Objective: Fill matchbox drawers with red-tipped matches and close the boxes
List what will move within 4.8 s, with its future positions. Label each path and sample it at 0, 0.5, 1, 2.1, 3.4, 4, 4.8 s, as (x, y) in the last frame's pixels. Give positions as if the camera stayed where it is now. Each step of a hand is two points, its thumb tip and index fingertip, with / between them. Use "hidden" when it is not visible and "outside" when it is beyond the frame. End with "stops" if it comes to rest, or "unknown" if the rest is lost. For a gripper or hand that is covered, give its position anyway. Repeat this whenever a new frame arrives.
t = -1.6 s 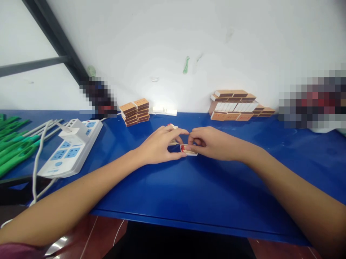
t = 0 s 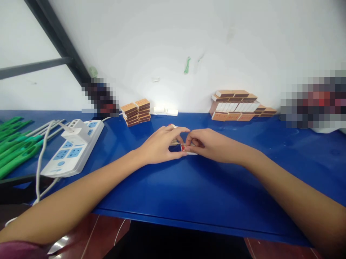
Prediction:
white matchbox drawer with matches: (189, 150) (188, 149) (188, 149) (173, 122) (187, 140) (187, 144) (187, 144)
small bunch of red-tipped matches: hidden hidden hidden (171, 145) (188, 138) (187, 143) (187, 143)
left hand: (187, 154)/(193, 133) (186, 154)/(192, 133) (186, 153)/(192, 133) (169, 127)/(169, 109) (182, 145)/(187, 124) (184, 148)/(190, 127) (183, 148)/(189, 127)
right hand: (186, 148)/(190, 149) (187, 147)/(193, 150) (187, 147)/(192, 150) (172, 147)/(175, 147) (189, 136)/(192, 139) (192, 143)/(195, 145) (197, 144)/(196, 146)

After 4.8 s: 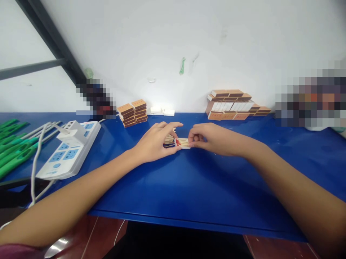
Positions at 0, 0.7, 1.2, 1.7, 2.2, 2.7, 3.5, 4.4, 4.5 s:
left hand: (179, 148)/(185, 127) (179, 147)/(185, 126) (181, 148)/(185, 126) (179, 147)/(185, 127) (180, 148)/(185, 127) (178, 143)/(182, 121) (179, 143)/(181, 120) (182, 145)/(184, 122) (182, 145)/(184, 122)
right hand: (193, 143)/(192, 145) (193, 142)/(193, 145) (188, 143)/(191, 145) (182, 149)/(189, 148) (187, 145)/(188, 148) (189, 127)/(192, 130) (187, 133)/(190, 135) (185, 138)/(188, 140) (185, 137)/(188, 140)

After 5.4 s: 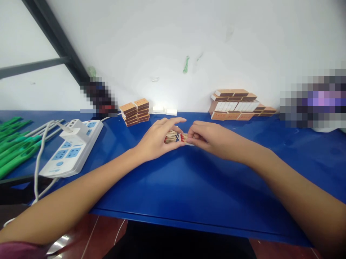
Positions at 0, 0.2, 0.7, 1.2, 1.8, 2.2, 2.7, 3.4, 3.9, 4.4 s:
white matchbox drawer with matches: (187, 140) (187, 140) (187, 138) (177, 126) (181, 130) (184, 131) (185, 132) (185, 131) (185, 130) (185, 127)
brown matchbox sleeve: (269, 109) (269, 109) (269, 109) (269, 109) (269, 109) (269, 109) (269, 109) (269, 109) (266, 98) (260, 75)
left hand: (185, 145)/(187, 122) (185, 144)/(187, 122) (185, 144)/(187, 120) (176, 129)/(171, 106) (180, 134)/(176, 111) (182, 136)/(178, 111) (182, 134)/(177, 111) stops
right hand: (188, 140)/(193, 143) (189, 140)/(193, 142) (188, 138)/(189, 139) (184, 142)/(181, 140) (191, 129)/(192, 132) (188, 134)/(190, 135) (192, 126)/(194, 128) (277, 91)/(274, 99) unknown

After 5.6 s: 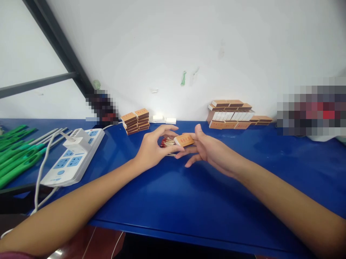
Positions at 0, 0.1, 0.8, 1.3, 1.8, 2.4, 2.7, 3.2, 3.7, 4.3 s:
brown matchbox sleeve: (185, 140) (185, 140) (140, 105) (140, 110) (142, 108) (144, 101) (151, 121) (150, 126) (151, 123) (151, 120)
closed brown matchbox: (142, 112) (142, 112) (142, 112) (142, 112) (144, 113) (147, 108) (151, 125) (149, 131) (143, 134) (136, 138)
left hand: (185, 150)/(178, 130) (183, 147)/(177, 128) (140, 111)/(138, 100) (144, 116)/(137, 104) (145, 121)/(141, 111) (148, 120)/(140, 111) (149, 135)/(147, 128) (145, 138)/(147, 127) unknown
right hand: (196, 124)/(174, 140) (199, 122)/(174, 141) (195, 128)/(196, 132) (195, 128)/(199, 136) (196, 128)/(198, 134) (196, 128)/(199, 135) (194, 130)/(199, 137) stops

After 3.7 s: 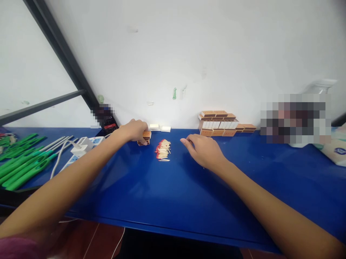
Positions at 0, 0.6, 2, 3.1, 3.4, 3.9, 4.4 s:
closed brown matchbox: (141, 141) (134, 145) stops

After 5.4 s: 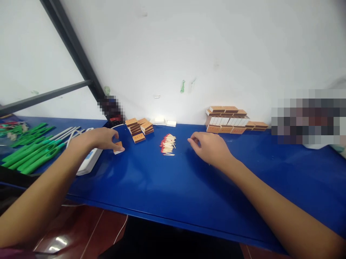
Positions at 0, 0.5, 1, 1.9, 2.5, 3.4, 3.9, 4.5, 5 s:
closed brown matchbox: (119, 147) (129, 143) (138, 138) (138, 136) (138, 131) (134, 129) (134, 129) (137, 129) hidden
left hand: (123, 150)/(116, 144) (133, 135)/(124, 136) (144, 144)/(136, 138) (140, 141)/(138, 133) (141, 135)/(139, 131) (141, 132)/(137, 126) (139, 132)/(132, 128) (140, 133)/(131, 133) (154, 129)/(146, 115)

